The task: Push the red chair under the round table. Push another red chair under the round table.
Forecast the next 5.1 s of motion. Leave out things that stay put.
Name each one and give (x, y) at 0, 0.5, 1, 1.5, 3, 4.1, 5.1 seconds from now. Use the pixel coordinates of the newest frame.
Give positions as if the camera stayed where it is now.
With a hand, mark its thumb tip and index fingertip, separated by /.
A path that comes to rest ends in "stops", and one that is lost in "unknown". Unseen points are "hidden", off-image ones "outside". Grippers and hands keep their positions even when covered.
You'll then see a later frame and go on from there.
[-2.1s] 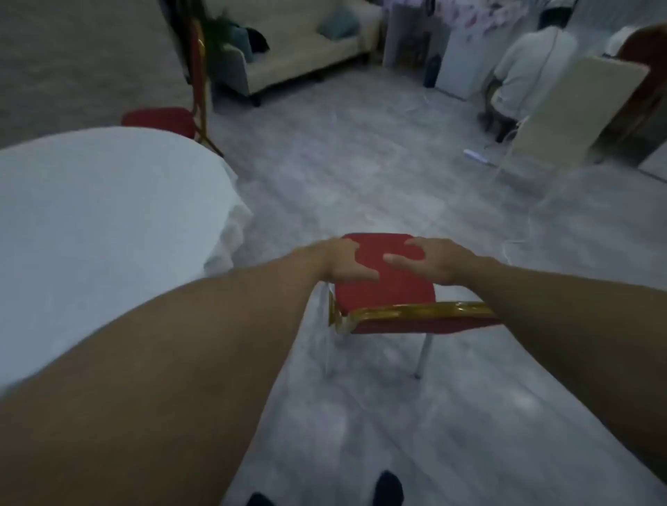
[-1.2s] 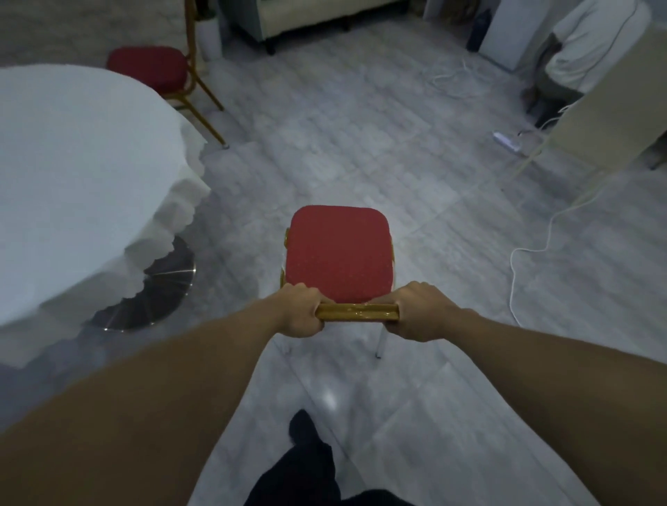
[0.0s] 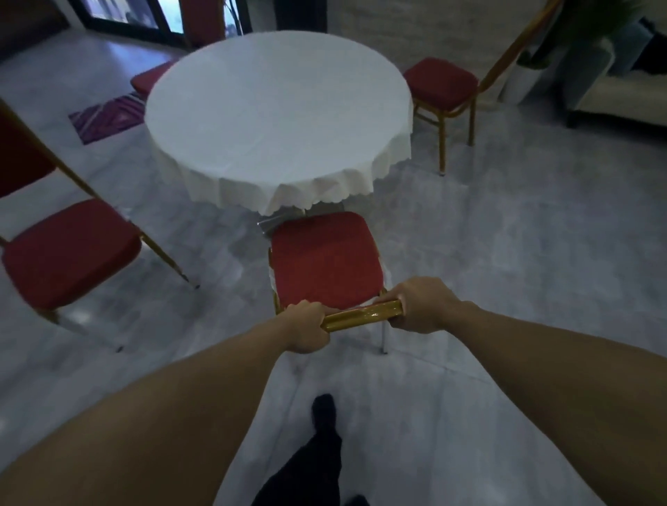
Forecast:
red chair with gold frame and white legs: (327, 275) (318, 228) (321, 226) (348, 240) stops
red chair with gold frame and gold legs: (453, 86) (453, 86) (453, 86) (453, 86) (453, 86) (461, 89) (431, 99)
left hand: (321, 334)/(347, 320) (306, 240)/(328, 237) (335, 237)/(326, 223) (442, 65)/(421, 72) outside outside (538, 17)/(529, 22)
right hand: (391, 315)/(376, 313) (365, 224)/(354, 226) (356, 218)/(356, 211) (471, 55)/(473, 74) outside outside (547, 5)/(537, 11)

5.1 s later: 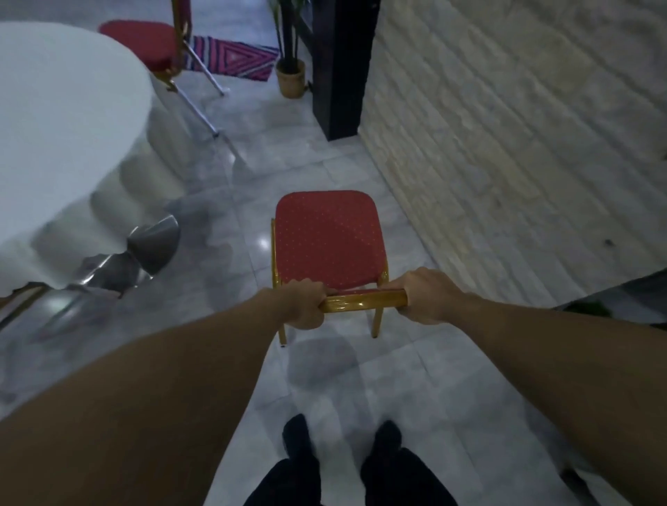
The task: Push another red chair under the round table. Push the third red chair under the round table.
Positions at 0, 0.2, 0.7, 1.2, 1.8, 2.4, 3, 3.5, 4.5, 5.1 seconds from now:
red chair with gold frame and gold legs: (331, 255) (316, 247) (275, 241) (222, 229) (195, 218) (188, 216) (212, 186) stops
left hand: (312, 312)/(336, 300) (314, 301)/(330, 293) (323, 274)/(332, 257) (265, 231)/(270, 227) (210, 187)/(219, 176) (201, 184)/(202, 172) (200, 58)/(183, 77) outside outside outside
right hand: (402, 302)/(370, 296) (400, 278)/(369, 283) (375, 220)/(358, 233) (299, 176)/(288, 186) (239, 141)/(223, 152) (226, 139)/(215, 148) (232, 67)/(220, 58) outside outside outside

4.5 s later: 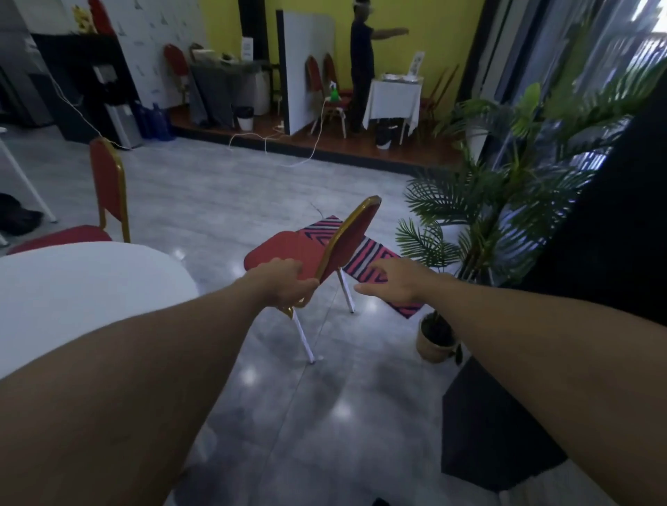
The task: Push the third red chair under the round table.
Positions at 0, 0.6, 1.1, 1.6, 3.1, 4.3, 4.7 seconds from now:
red chair with gold frame and white legs: (311, 259) (311, 259) (311, 259) (304, 258) (246, 258) (274, 274) (270, 276)
left hand: (317, 280)/(296, 288) (351, 205)/(333, 207) (355, 192)/(336, 193) (371, 217)/(352, 221) (305, 195)/(298, 198) (331, 184)/(315, 188) (324, 188)/(310, 191)
right hand: (355, 285)/(368, 264) (372, 210)/(375, 198) (363, 197)/(362, 181) (375, 214)/(356, 204) (305, 191)/(302, 196) (308, 184)/(308, 191) (303, 183)/(306, 190)

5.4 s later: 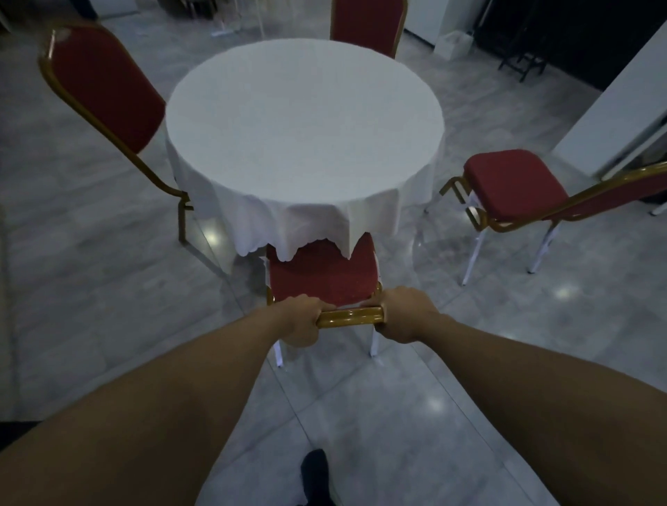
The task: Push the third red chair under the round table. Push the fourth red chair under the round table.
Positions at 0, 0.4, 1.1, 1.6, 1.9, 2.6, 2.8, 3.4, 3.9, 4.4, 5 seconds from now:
red chair with gold frame and white legs: (324, 286) (323, 271) (353, 270) stops
red chair with gold frame and white legs: (529, 192) (529, 192) (529, 192) (529, 192) (529, 192) (529, 192) (529, 192) (529, 192) (525, 191) (505, 185) (481, 183)
left hand: (307, 328)/(339, 310) (306, 286)/(334, 281) (397, 250)/(368, 242) (555, 196)/(514, 175) (639, 182)/(593, 165) outside/(658, 129) outside outside/(666, 153) (655, 171)/(649, 170) (652, 161)/(642, 158) (644, 149)/(626, 141)
right hand: (379, 318)/(361, 317) (372, 277)/(358, 277) (384, 263)/(395, 244) (570, 206)/(560, 190) (648, 185)/(639, 182) outside outside outside outside outside/(660, 149) (651, 119)/(642, 126)

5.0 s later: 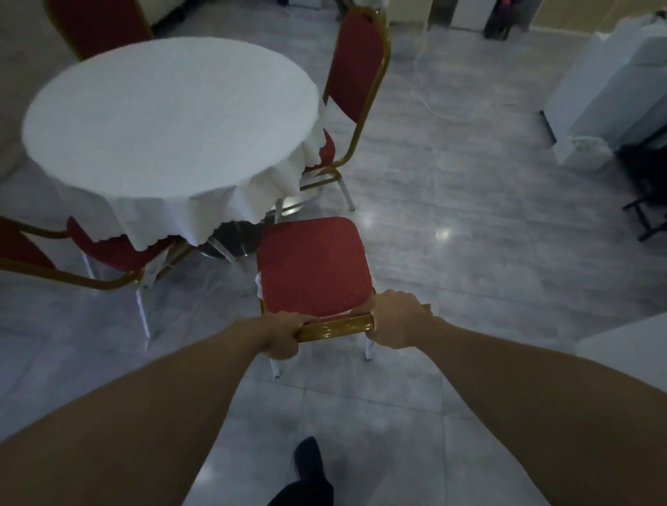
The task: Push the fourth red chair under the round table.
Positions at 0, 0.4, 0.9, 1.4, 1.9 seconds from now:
red chair with gold frame and white legs: (316, 280) (306, 273) (297, 263) (281, 242) (280, 241)
left hand: (287, 344)/(321, 325) (305, 333)/(331, 303) (329, 300)/(344, 275) (287, 243)/(304, 227) (297, 242)/(292, 225)
right hand: (369, 323)/(356, 323) (378, 296)/(364, 303) (382, 256)/(376, 265) (336, 207)/(332, 216) (332, 219)/(329, 216)

